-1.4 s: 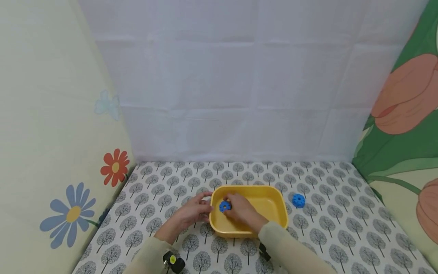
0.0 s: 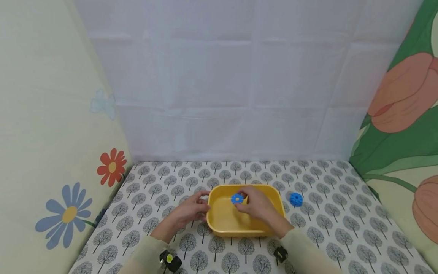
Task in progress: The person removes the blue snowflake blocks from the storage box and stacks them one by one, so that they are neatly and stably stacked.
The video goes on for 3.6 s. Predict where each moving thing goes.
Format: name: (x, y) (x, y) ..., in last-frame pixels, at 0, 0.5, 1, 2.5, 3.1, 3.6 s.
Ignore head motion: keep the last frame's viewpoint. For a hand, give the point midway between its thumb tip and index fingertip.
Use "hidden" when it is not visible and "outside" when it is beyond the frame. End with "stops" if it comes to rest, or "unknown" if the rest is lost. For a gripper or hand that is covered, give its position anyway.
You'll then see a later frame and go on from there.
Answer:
blue snowflake block: (237, 199) (259, 193) (282, 189) (298, 195) stops
right hand: (222, 199) (243, 193) (267, 188) (282, 195) stops

